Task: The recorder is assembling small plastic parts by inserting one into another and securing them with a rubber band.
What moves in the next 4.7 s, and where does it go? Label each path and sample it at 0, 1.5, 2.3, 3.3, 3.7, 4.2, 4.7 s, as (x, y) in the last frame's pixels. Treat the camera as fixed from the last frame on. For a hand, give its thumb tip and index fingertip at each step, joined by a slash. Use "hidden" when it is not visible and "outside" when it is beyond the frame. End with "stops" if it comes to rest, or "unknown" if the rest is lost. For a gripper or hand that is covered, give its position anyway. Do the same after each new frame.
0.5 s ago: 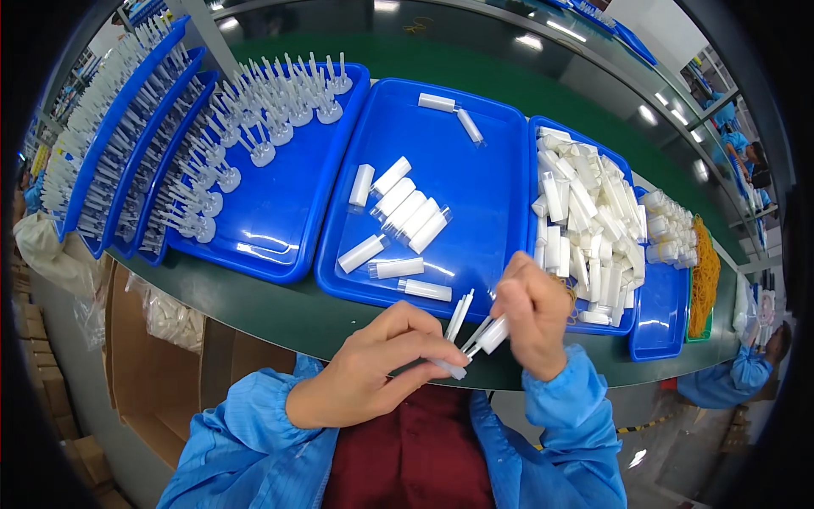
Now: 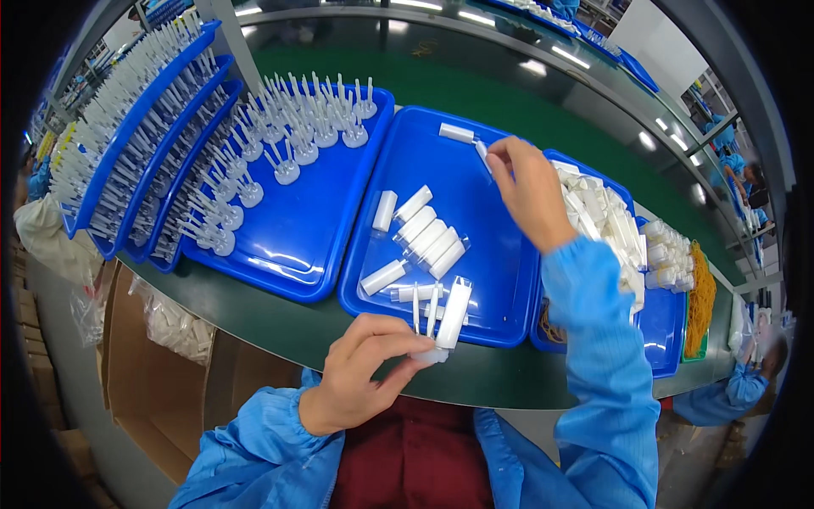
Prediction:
clear pronged plastic base: (430, 349) (440, 348) (434, 355) (461, 364) (473, 368) (434, 367) (394, 332)
white tube with clear cap: (454, 313) (466, 325) (450, 328) (429, 308) (460, 333) (428, 316) (372, 285)
white tube with clear cap: (485, 155) (505, 277) (469, 333) (451, 321) (492, 350) (443, 320) (395, 288)
white tube with clear cap: (458, 132) (458, 132) (458, 132) (511, 275) (515, 319) (457, 348) (411, 299)
white tube with clear cap: (417, 293) (417, 293) (417, 293) (417, 293) (417, 293) (417, 293) (442, 262)
left hand: (420, 357)/(423, 344) (428, 366)/(455, 361) (424, 363)/(426, 348) (419, 361)/(442, 352) (446, 387)/(475, 381) (419, 368)/(425, 349) (376, 339)/(396, 332)
right hand: (491, 168)/(494, 163) (515, 261)/(506, 237) (449, 344)/(464, 286) (516, 220)/(513, 253) (509, 266)/(512, 299) (448, 311)/(449, 312) (450, 271)/(449, 238)

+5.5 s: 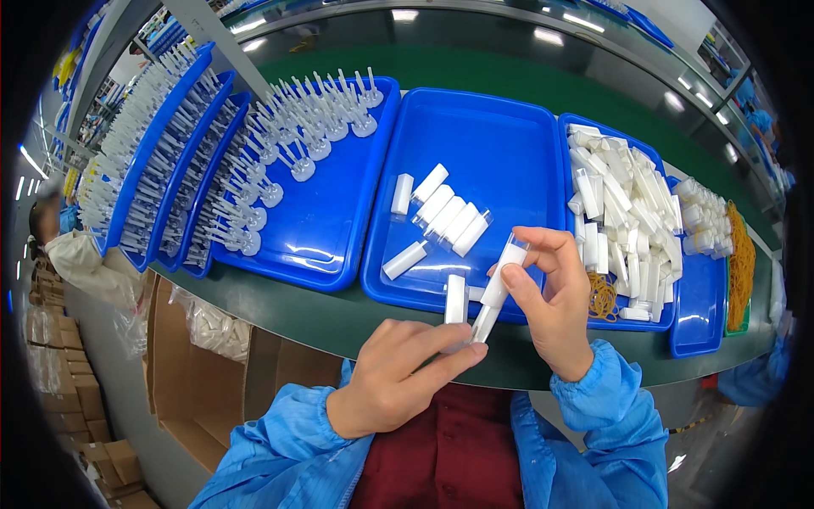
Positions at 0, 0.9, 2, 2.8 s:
white tube with clear cap: (455, 300) (447, 321) (455, 341) (453, 284)
white tube with clear cap: (485, 322) (487, 330) (496, 348) (484, 288)
white tube with clear cap: (505, 271) (457, 331) (454, 362) (458, 305)
tan rubber band: hidden hidden (602, 296) (534, 314)
left hand: (446, 361)/(476, 348) (499, 353)/(496, 339) (496, 363)/(485, 347) (523, 316)/(505, 303)
right hand: (504, 267)/(517, 234) (479, 366)/(486, 302) (603, 297)/(612, 294) (585, 321)/(578, 317)

